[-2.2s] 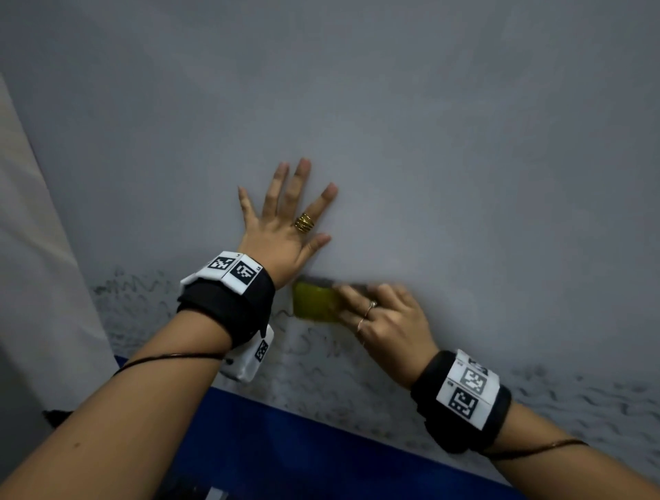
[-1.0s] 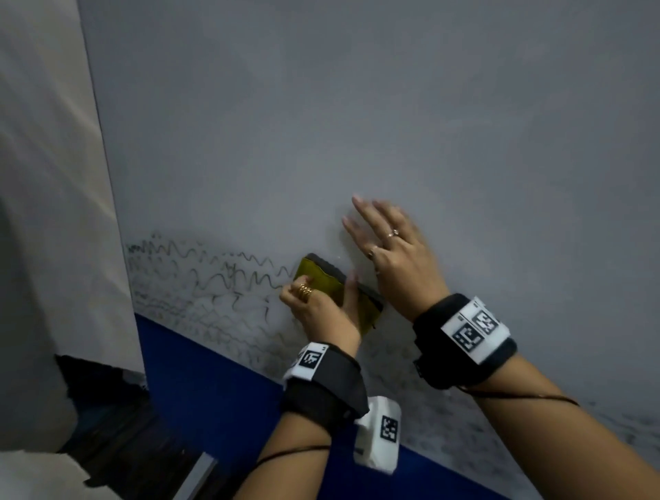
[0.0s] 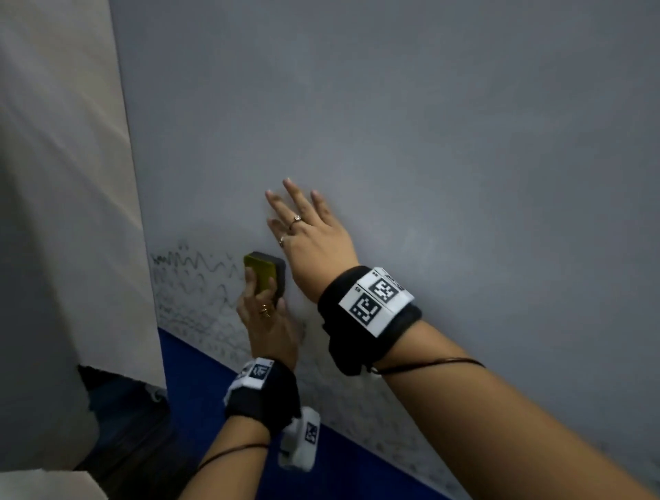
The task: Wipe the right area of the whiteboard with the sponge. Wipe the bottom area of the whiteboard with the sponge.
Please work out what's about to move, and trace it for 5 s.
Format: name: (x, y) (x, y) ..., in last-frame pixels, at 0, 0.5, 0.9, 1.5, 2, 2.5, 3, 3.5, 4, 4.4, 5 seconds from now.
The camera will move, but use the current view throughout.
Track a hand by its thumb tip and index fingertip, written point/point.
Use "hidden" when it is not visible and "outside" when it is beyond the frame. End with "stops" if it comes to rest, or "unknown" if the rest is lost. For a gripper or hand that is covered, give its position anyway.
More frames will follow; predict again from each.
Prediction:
yellow and grey sponge: (265, 278) (232, 276) (211, 276) (164, 260) (166, 247) (171, 266) (172, 287) (182, 294) (261, 303) (246, 302) (289, 382)
left hand: (278, 300)/(264, 280) (245, 296)/(241, 286) (218, 297)/(214, 275) (176, 271)/(166, 252) (177, 256)/(164, 236) (182, 268)/(163, 253) (182, 292)/(167, 279) (198, 300)/(183, 289) (270, 322)/(266, 302) (264, 315)/(254, 302) (276, 406)/(261, 373)
right hand: (285, 237)/(268, 207) (282, 252)/(276, 228) (248, 264)/(236, 231) (216, 254)/(224, 230) (217, 255)/(216, 221) (224, 263)/(217, 222) (221, 267)/(216, 222) (259, 252)/(241, 233) (296, 254)/(270, 226) (303, 262)/(274, 237) (320, 418)/(297, 353)

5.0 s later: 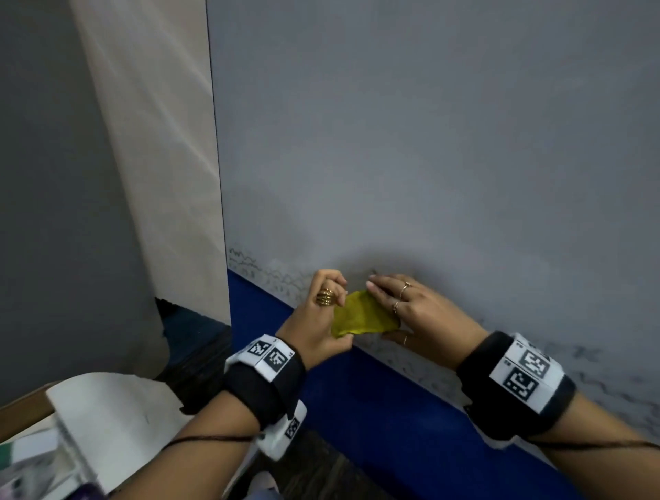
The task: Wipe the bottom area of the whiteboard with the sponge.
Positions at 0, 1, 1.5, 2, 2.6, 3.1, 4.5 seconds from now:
yellow and grey sponge: (365, 313) (380, 301) (416, 304) (491, 323) (601, 346) (578, 349) outside
left hand: (355, 332)/(344, 302) (348, 227)/(413, 179) (360, 235)/(416, 180) (428, 304)/(480, 237) (446, 321)/(480, 246) (498, 355)/(563, 281) outside
right hand: (389, 347)/(371, 291) (407, 323)/(380, 300) (450, 326)/(420, 303) (517, 341)/(488, 330) (598, 378)/(580, 360) (595, 388)/(603, 361) outside

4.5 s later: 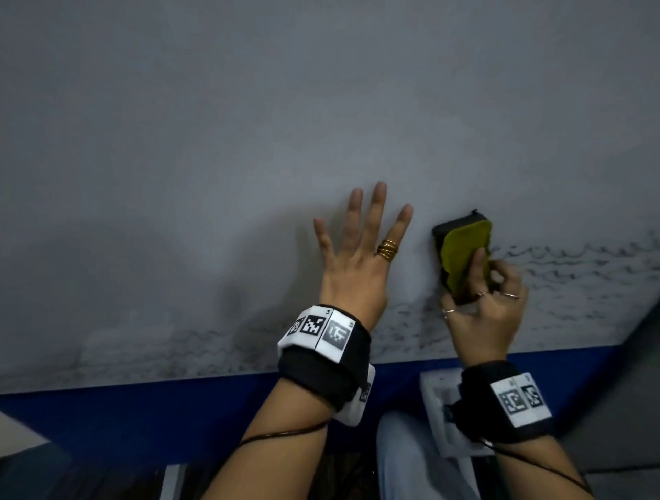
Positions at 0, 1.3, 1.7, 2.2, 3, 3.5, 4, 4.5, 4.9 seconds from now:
yellow and grey sponge: (464, 256) hidden (544, 249) (620, 237) outside outside outside outside (657, 252)
left hand: (352, 276)/(401, 201) (508, 233)/(532, 170) (469, 244)/(520, 175) (513, 230)/(520, 175) (540, 245)/(533, 174) (537, 248)/(534, 179) (534, 254)/(534, 183) (536, 259)/(535, 187) (531, 261)/(535, 191)
right hand: (449, 289)/(480, 245) (463, 293)/(468, 283) (530, 280)/(556, 241) (584, 263)/(638, 222) outside (642, 269)/outside outside (642, 259)/outside (623, 273)/outside

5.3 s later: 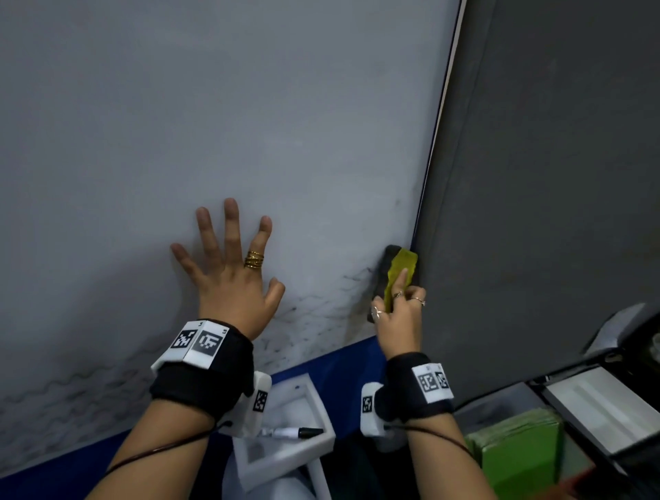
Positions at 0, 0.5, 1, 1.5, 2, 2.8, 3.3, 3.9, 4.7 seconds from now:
yellow and grey sponge: (394, 280) (375, 288) (353, 301) (316, 313) (328, 315) (273, 336) (266, 342) (201, 373) (167, 357)
left hand: (275, 283)/(264, 217) (271, 285)/(265, 220) (252, 296)/(265, 225) (255, 294)/(270, 234) (233, 290)/(243, 215) (237, 285)/(241, 212) (240, 283)/(240, 211) (135, 338)/(151, 302) (150, 380)/(172, 328)
right hand: (377, 296)/(408, 267) (364, 291)/(378, 287) (348, 294)/(344, 308) (308, 304)/(307, 328) (315, 314)/(318, 319) (261, 344)/(293, 321) (262, 337)/(259, 340) (175, 377)/(200, 361) (195, 247)/(130, 217)

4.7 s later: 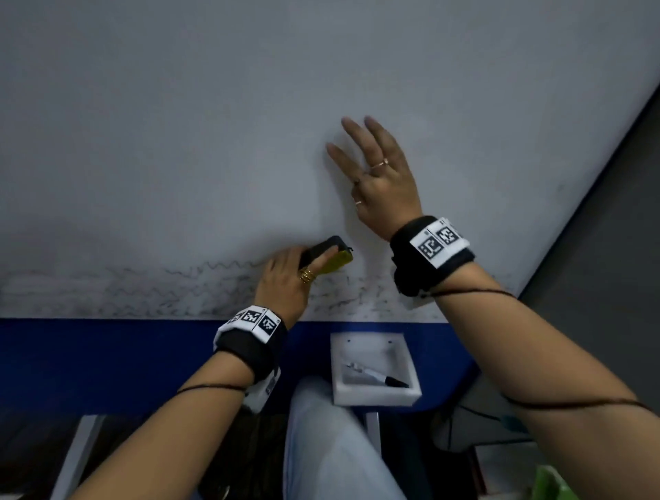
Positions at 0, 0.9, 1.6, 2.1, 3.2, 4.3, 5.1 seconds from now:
yellow and grey sponge: (320, 260) (279, 263) (279, 261) (171, 267) (39, 273) outside outside
left hand: (300, 276)/(333, 236) (293, 261)/(280, 241) (291, 265)/(282, 246) (195, 268)/(162, 264) (58, 280)/(19, 276) outside outside
right hand: (367, 176)/(332, 141) (275, 157)/(241, 118) (247, 179)/(206, 140) (157, 202)/(115, 181) (17, 233)/outside outside outside

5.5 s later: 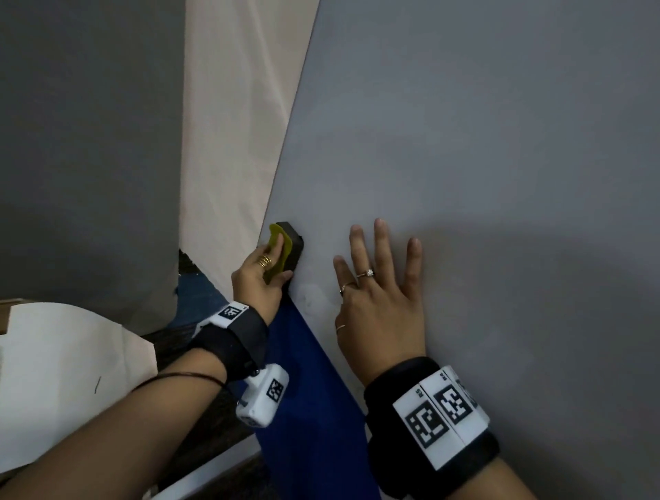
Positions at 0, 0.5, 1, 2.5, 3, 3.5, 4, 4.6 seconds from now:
yellow and grey sponge: (283, 253) (270, 254) (256, 243) (363, 392) outside outside outside outside
left hand: (286, 275)/(272, 241) (270, 275)/(258, 237) (262, 261)/(251, 254) (382, 427)/(346, 387) outside outside (483, 429)/outside (474, 438)/outside
right hand: (348, 321)/(351, 264) (342, 299)/(336, 237) (347, 302)/(335, 243) (537, 378)/(487, 320) outside outside outside outside

